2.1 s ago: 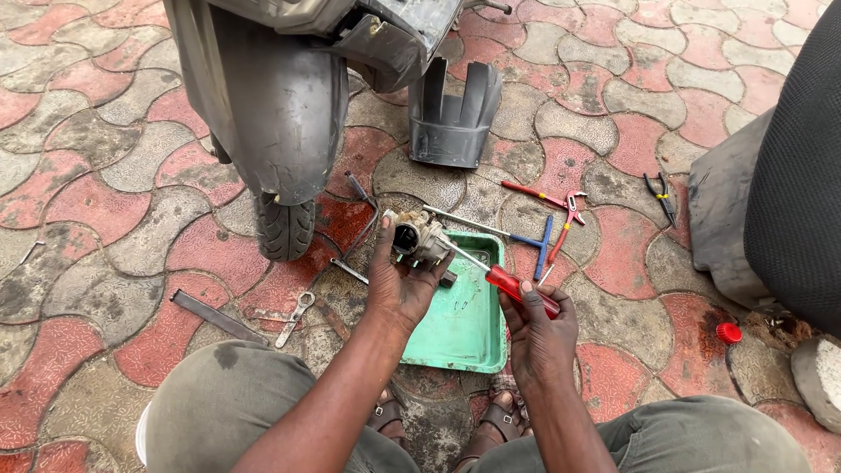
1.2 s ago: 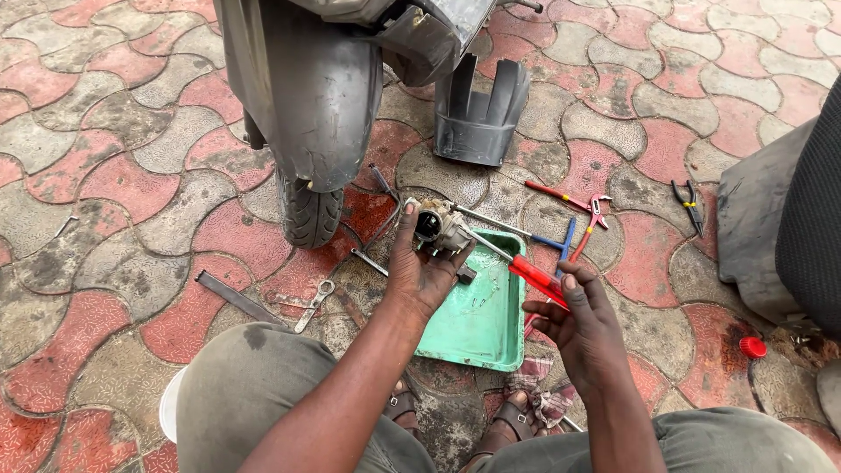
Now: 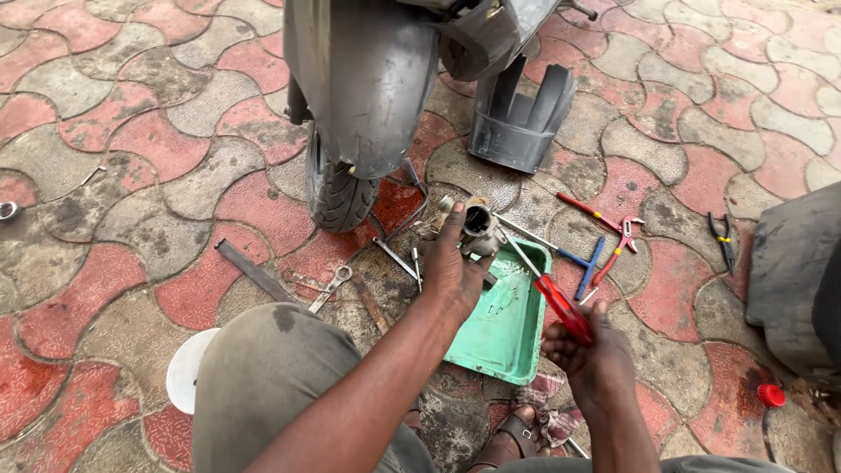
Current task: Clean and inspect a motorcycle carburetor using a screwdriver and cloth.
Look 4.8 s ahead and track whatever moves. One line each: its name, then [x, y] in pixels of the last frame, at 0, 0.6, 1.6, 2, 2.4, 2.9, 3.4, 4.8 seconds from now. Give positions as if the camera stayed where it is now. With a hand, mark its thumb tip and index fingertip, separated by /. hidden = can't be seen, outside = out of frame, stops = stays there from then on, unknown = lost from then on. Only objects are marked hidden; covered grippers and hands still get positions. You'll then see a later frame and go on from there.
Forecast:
metal carburetor body: [474, 221] [480, 228] [486, 235] [491, 234] [485, 229] [500, 183] [504, 213] [511, 292]
screwdriver with thick red handle: [548, 289] [563, 289] [584, 292] [585, 292] [595, 283] [615, 233] [619, 239] [589, 352]
metal carburetor float bowl: hidden [499, 245] [508, 250] [512, 250] [506, 245] [520, 197] [525, 226] [519, 314]
left hand: [461, 211]/[456, 220] [459, 214]/[472, 217] [467, 218]/[484, 224] [472, 219]/[487, 225] [468, 214]/[482, 219] [482, 170]/[496, 177] [487, 196]/[501, 202] [513, 273]/[504, 280]
right hand: [592, 310]/[571, 306] [594, 317]/[585, 307] [630, 320]/[611, 308] [623, 320]/[614, 310] [615, 311]/[614, 296] [651, 259]/[630, 256] [636, 266]/[635, 256] [563, 306]/[563, 303]

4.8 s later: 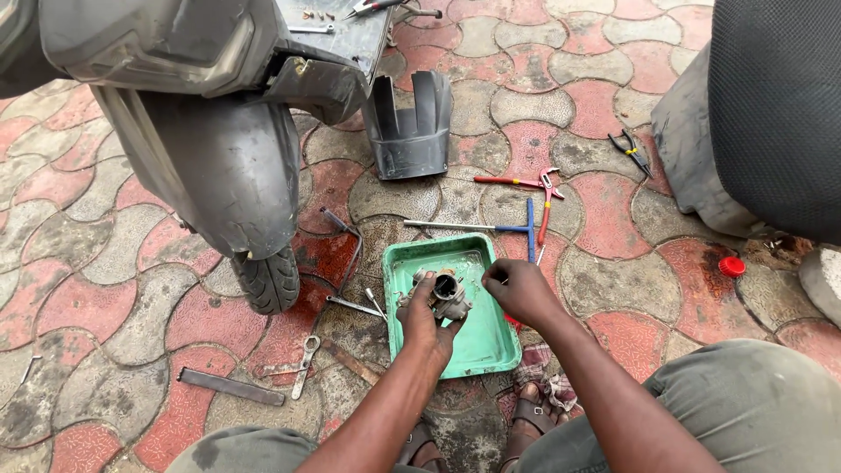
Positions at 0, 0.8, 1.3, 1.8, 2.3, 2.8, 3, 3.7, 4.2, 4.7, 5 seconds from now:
metal carburetor body: [440, 292] [454, 299] [445, 293] [451, 292] [441, 289] [441, 288] [438, 289] [427, 276] [426, 273] [420, 268] [419, 266]
screwdriver with thick red handle: [511, 319] [589, 307] [579, 303] [579, 303] [579, 303] [579, 303] [579, 303] [557, 300] [473, 299] [464, 305] [477, 297]
metal carburetor float bowl: [456, 309] [464, 318] [457, 312] hidden hidden hidden hidden [444, 295] [441, 292] [430, 288] [437, 283]
left hand: [431, 275]/[431, 284] [443, 279]/[426, 302] [439, 275]/[420, 297] [470, 289]/[432, 298] [456, 281]/[425, 298] [453, 278]/[424, 298] [451, 278]/[424, 295] [429, 263]/[410, 270] [427, 261]/[422, 260] [416, 256]/[413, 254] [419, 256]/[413, 252]
right hand: [490, 282]/[492, 278] [607, 265]/[616, 263] [483, 286]/[486, 282] [494, 278]/[475, 287] [488, 275]/[476, 289] [485, 275]/[474, 290] [483, 276]/[472, 293] [567, 313]/[577, 299] [487, 298]/[495, 296] [474, 301]/[480, 306] [472, 306]/[478, 314]

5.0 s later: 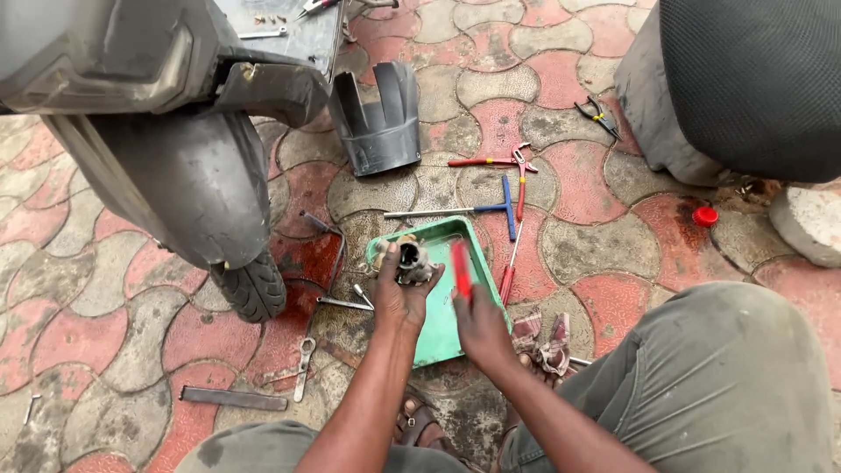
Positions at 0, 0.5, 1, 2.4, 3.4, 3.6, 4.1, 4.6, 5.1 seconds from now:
metal carburetor body: [405, 256] [406, 254] [401, 254] [412, 260] [424, 261] [422, 260] stops
screwdriver with thick red handle: [463, 280] [449, 289] [504, 256] [517, 265] [545, 315] stops
metal carburetor float bowl: [423, 271] [424, 269] [420, 267] [428, 278] [443, 277] [442, 277] [446, 279] [450, 278] [457, 276]
right hand: [460, 290]/[468, 299] [456, 293]/[460, 303] [478, 274]/[474, 286] [510, 282]/[518, 286] [435, 285]/[443, 262] [432, 287]/[441, 263] [430, 288]/[441, 264] [443, 293]/[451, 262] [446, 295]/[460, 261]

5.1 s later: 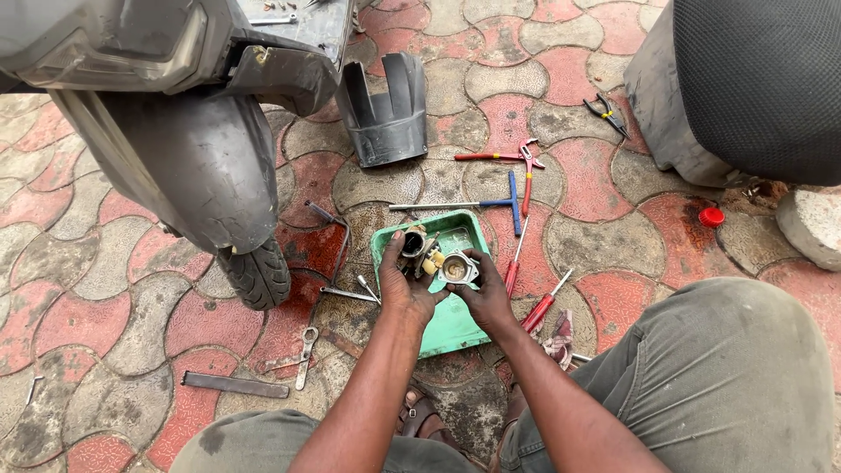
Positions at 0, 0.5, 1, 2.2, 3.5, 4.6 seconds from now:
metal carburetor body: [418, 250] [413, 250] [411, 248] [413, 260] [448, 281] [427, 271]
metal carburetor float bowl: [457, 269] [455, 266] [457, 268] [473, 256] [441, 251] hidden
left hand: [400, 237]/[414, 239] [394, 238]/[410, 238] [391, 236]/[408, 240] [392, 240]/[410, 254] [438, 256]/[446, 270] [416, 243]/[429, 260]
right hand: [446, 288]/[461, 254] [447, 282]/[458, 248] [447, 286]/[463, 255] [472, 273]/[482, 242] [451, 267]/[442, 236] [457, 278]/[452, 252]

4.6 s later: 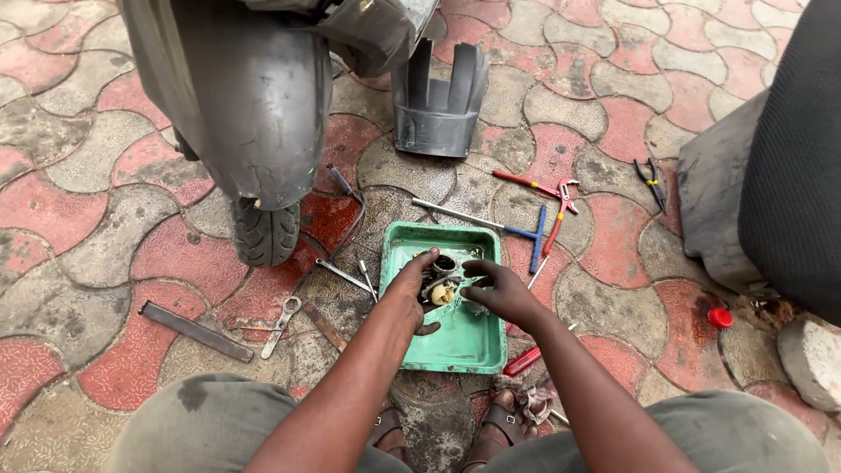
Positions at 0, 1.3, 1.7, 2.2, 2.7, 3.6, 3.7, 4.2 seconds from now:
metal carburetor body: [440, 280] [482, 288] [472, 289] [474, 290] [457, 269] [455, 272] [457, 273] [461, 276]
left hand: [440, 249]/[444, 268] [479, 353]/[460, 242] [481, 345]/[459, 242] [474, 320]/[462, 223] [475, 308]/[427, 216] [470, 311]/[429, 213] [472, 312]/[433, 208] [474, 318]/[440, 209]
right hand: [467, 296]/[468, 267] [503, 262]/[505, 283] [489, 263]/[487, 284] [490, 255]/[478, 267] [511, 241]/[495, 255] [514, 246]/[507, 254] [519, 246]/[512, 253] [519, 247]/[514, 253]

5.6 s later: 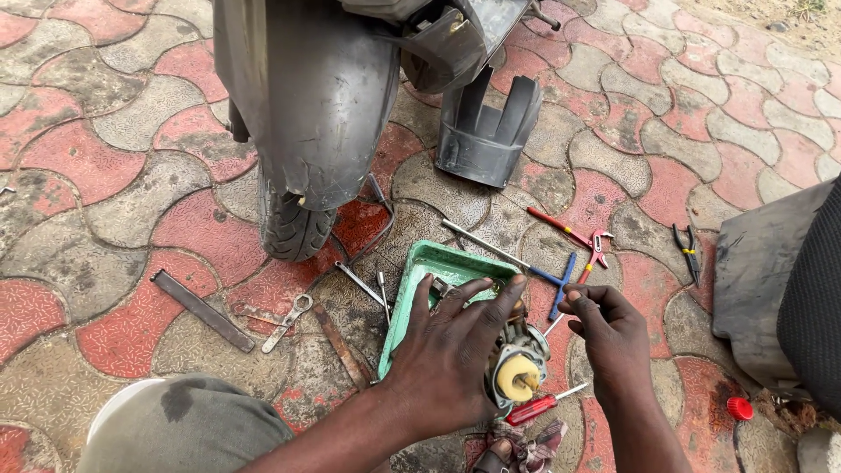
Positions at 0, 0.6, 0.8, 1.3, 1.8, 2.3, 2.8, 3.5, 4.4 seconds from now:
metal carburetor body: [518, 364] [473, 283] [471, 280] [474, 286] [475, 286] [476, 281] [487, 286] [494, 287] [486, 275]
maroon and white checked cloth: [532, 447] [532, 447] [532, 447] [532, 447] [532, 447] [532, 447] [532, 447] [527, 429] [491, 432]
left hand: [505, 393]/[510, 272] [483, 280]/[495, 279] [448, 256]/[499, 287] [437, 254]/[509, 296] [440, 254]/[522, 297] [445, 251]/[511, 293] [468, 259]/[516, 294] [475, 260]/[517, 292] [467, 250]/[513, 283]
right hand: [577, 294]/[570, 293] [583, 283]/[575, 286] [580, 284]/[573, 286] [578, 286]/[570, 287] [577, 286]/[570, 289] [577, 286]/[572, 290] [584, 286]/[580, 288] [543, 397]/[566, 414] [504, 413]/[515, 400]

